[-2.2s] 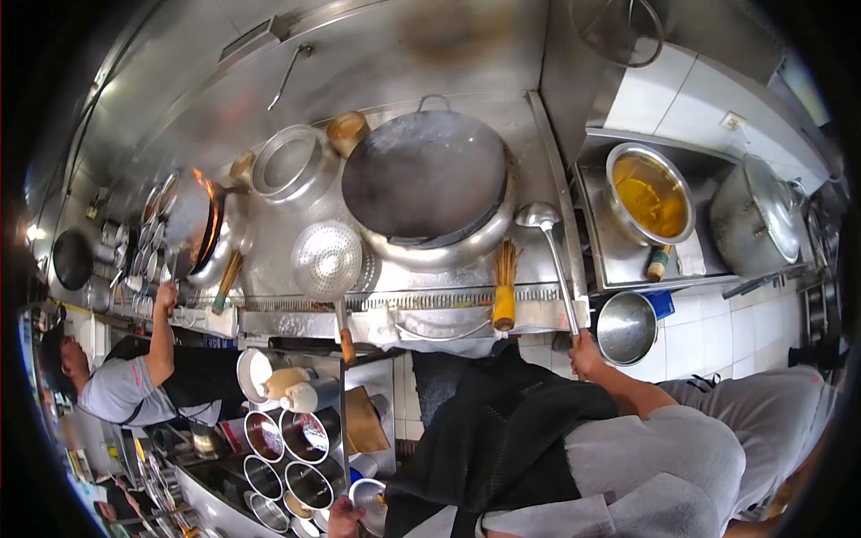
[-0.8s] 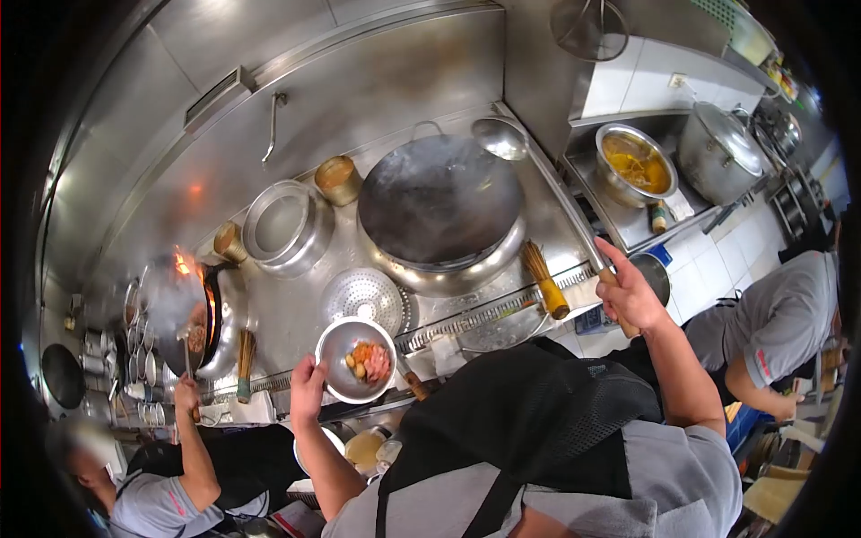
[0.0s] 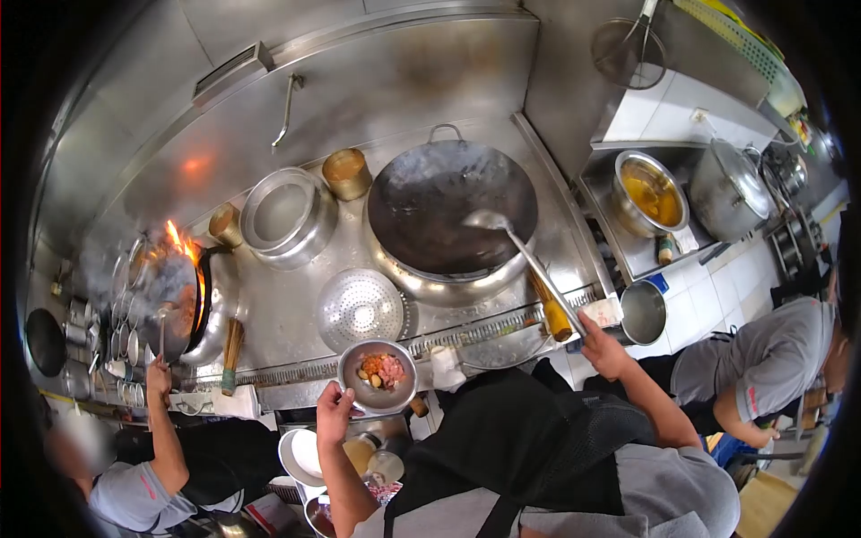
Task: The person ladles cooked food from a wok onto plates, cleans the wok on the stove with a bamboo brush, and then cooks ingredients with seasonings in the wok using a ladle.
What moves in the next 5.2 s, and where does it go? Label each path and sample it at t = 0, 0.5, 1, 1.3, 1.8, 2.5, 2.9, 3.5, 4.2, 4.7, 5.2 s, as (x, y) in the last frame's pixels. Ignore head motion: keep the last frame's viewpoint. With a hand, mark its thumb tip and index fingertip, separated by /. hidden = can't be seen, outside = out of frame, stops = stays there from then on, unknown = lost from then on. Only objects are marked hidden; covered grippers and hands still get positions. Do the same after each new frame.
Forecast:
long steel ladle with wooden grip: (534, 265) (548, 291) (542, 293) (546, 285) (594, 234) (564, 250) (539, 216) (424, 384) (435, 499) (422, 467) (587, 182)
small steel bowl: (377, 377) (393, 345) (383, 303) (398, 262) (452, 200) (410, 133) (430, 228) (457, 463) outside (385, 522) (403, 243)
left hand: (353, 391)/(349, 398) (369, 362)/(369, 366) (360, 324)/(359, 323) (381, 288)/(378, 296) (435, 215)/(434, 210) (402, 166)/(394, 161) (426, 256)/(422, 251) (464, 482)/(457, 477) outside outside (400, 271)/(396, 268)
right hand: (585, 349)/(584, 310) (598, 370)/(603, 351) (598, 370)/(597, 363) (595, 348)/(597, 343) (643, 305)/(640, 298) (632, 305)/(629, 301) (607, 289)/(601, 282) (573, 371)/(526, 363) (503, 477)/(465, 470) (557, 431)/(503, 427) (649, 263)/(626, 226)

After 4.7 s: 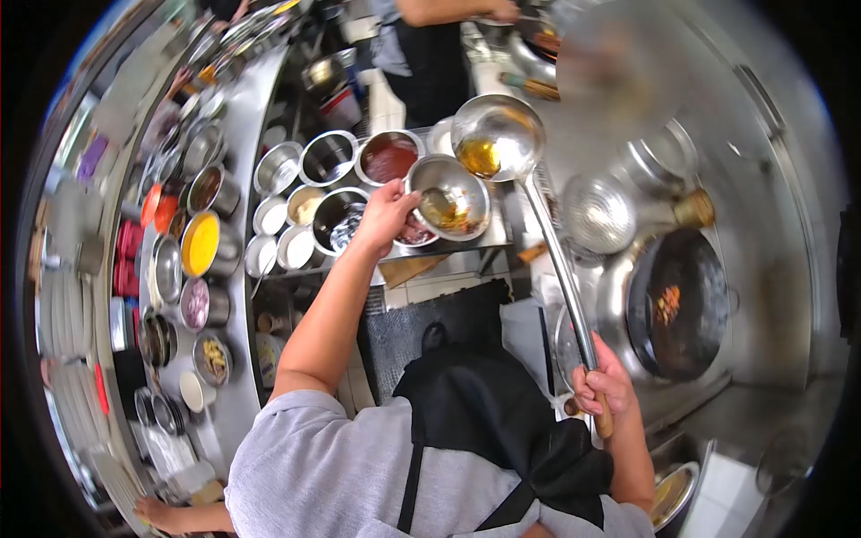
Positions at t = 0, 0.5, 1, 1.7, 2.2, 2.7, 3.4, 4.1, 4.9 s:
long steel ladle with wooden grip: (552, 242) (720, 416) (685, 390) (685, 340) (689, 346) (672, 350) (691, 364) (681, 366) (679, 383)
small steel bowl: (447, 198) (688, 253) (716, 257) (689, 240) (589, 111) (339, 159) hidden hidden hidden
left hand: (420, 198)/(417, 204) (671, 249)/(671, 246) (697, 254)/(697, 252) (668, 233)/(661, 226) (558, 117)/(549, 119) (318, 197)/(310, 202) (280, 411)/(269, 406) (456, 263)/(455, 253) (426, 299)/(425, 299)
right hand: (596, 379)/(576, 329) (657, 479)/(680, 458) (629, 453)/(655, 438) (662, 370)/(671, 361) (657, 373)/(673, 366) (644, 392)/(661, 379) (666, 406)/(681, 391) (645, 425)/(669, 398) (634, 429)/(664, 408)

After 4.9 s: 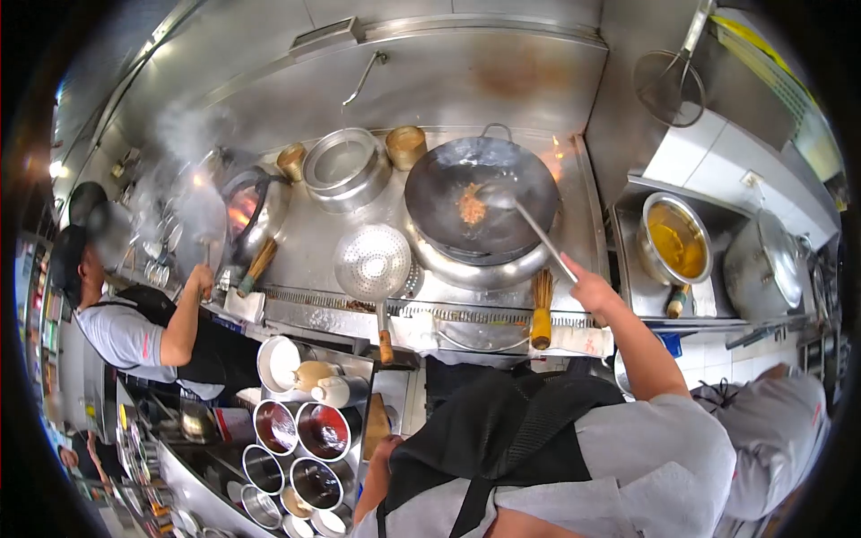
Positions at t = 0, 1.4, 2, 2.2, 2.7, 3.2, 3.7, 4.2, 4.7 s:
long steel ladle with wooden grip: (542, 235) (532, 236) (511, 234) (508, 233) (501, 240) (512, 236) (561, 219) (550, 217) (550, 232)
left hand: (406, 439)/(407, 439) (429, 445)/(427, 441) (395, 449)/(397, 446) (400, 459)/(404, 460) (390, 447)/(394, 446) (393, 435)/(397, 431) (386, 468)/(388, 462) (398, 426)/(398, 421) (413, 437)/(411, 430)
right hand: (573, 295)/(563, 256) (543, 284)/(542, 250) (512, 275)/(522, 244) (502, 258)/(516, 228) (499, 264)/(511, 235) (546, 280)/(533, 241) (571, 266)/(569, 231) (565, 265)/(562, 230) (608, 269)/(580, 244)

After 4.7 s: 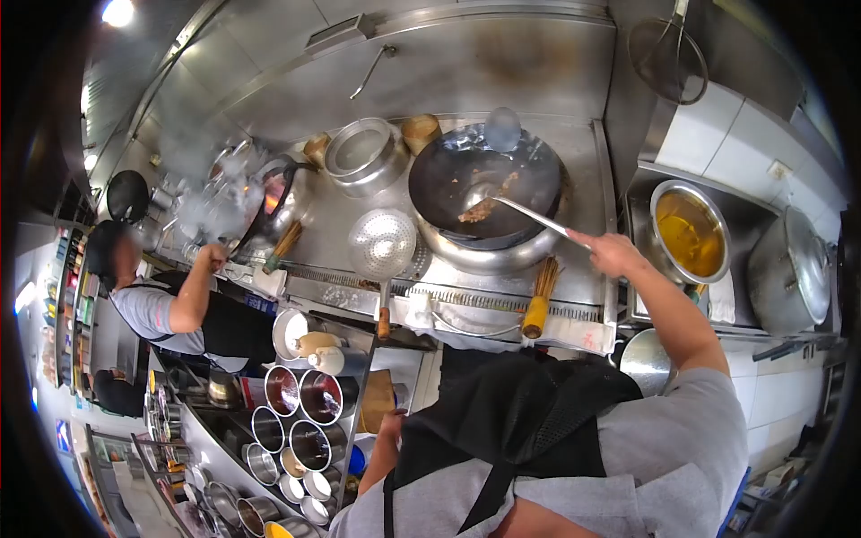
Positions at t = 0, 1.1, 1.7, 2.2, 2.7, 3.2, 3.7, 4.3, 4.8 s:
long steel ladle with wooden grip: (535, 217) (498, 215) (513, 222) (525, 214) (519, 221) (522, 237) (515, 212) (535, 229) (626, 378)
left hand: (406, 413)/(407, 407) (383, 426)/(388, 421) (391, 392)/(395, 385) (399, 399)/(403, 394) (511, 453)/(508, 441) (488, 440)/(502, 431) (422, 419)/(424, 412) (374, 430)/(376, 424) (407, 407)/(411, 404)
right hand: (597, 259)/(568, 230) (510, 265)/(515, 229) (521, 258)/(529, 229) (536, 257)/(539, 227) (540, 260)/(537, 232) (551, 271)/(543, 245) (532, 259)/(537, 227) (567, 304)/(563, 263) (604, 471)/(609, 456)

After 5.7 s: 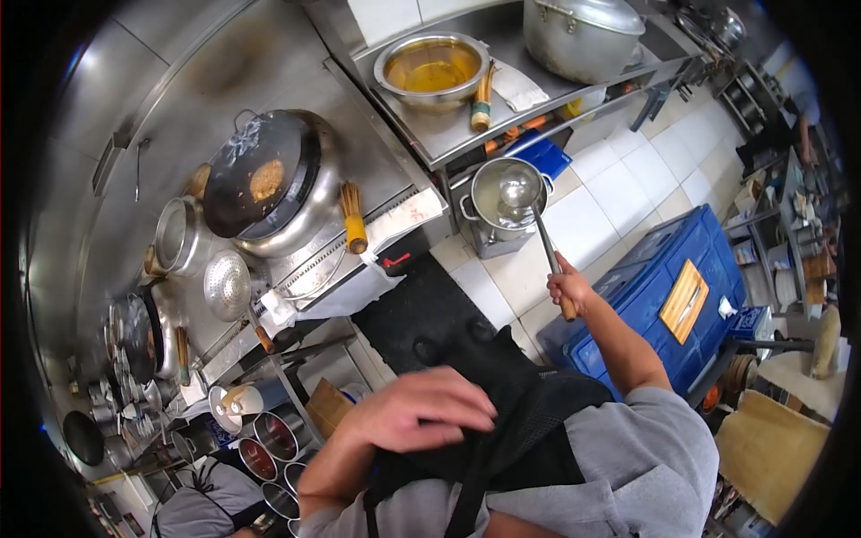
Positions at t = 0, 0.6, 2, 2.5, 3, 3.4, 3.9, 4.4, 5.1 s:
long steel ladle with wooden grip: (545, 238) (376, 206) (297, 158) (225, 243) (252, 481) (264, 501) (269, 490) (266, 482) (279, 489)
small metal seasoning spoon: hidden hidden hidden hidden outside outside (346, 534) (347, 530) outside
left hand: (456, 433)/(476, 422) (379, 488)/(381, 479) (366, 410)/(370, 412) (381, 463)/(379, 461) outside outside outside/(349, 537) outside/(352, 533) outside
right hand: (549, 281)/(556, 253) (437, 241)/(418, 216) (365, 176)/(337, 152) (309, 250)/(293, 239) (287, 455)/(281, 451) (287, 474)/(281, 475) (291, 465)/(286, 464) stops

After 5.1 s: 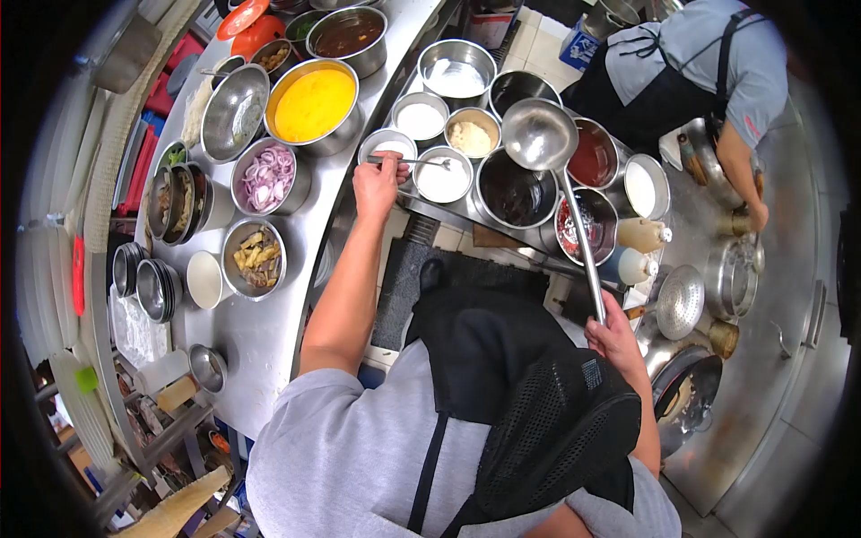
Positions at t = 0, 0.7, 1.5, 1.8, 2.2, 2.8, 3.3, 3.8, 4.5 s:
long steel ladle with wooden grip: (576, 219) (572, 237) (569, 231) (577, 237) (585, 231) (570, 229) (563, 256) (566, 261) (709, 397)
small metal seasoning spoon: (420, 161) (416, 108) (458, 117) (469, 126) (461, 127) (416, 103) (394, 120) (394, 120) hidden
left hand: (393, 152)/(402, 157) (406, 102)/(405, 103) (449, 108)/(449, 110) (457, 110)/(454, 112) (441, 117)/(448, 123) (407, 101)/(405, 101) (381, 175)/(356, 153) (397, 182)/(380, 157) (467, 263)/(469, 248)
right hand: (589, 324)/(589, 288) (582, 341)/(589, 297) (581, 333)/(591, 282) (580, 340)/(593, 293) (583, 337)/(598, 291) (577, 337)/(589, 287) (577, 351)/(587, 298) (575, 365)/(587, 313) (663, 468)/(679, 429)

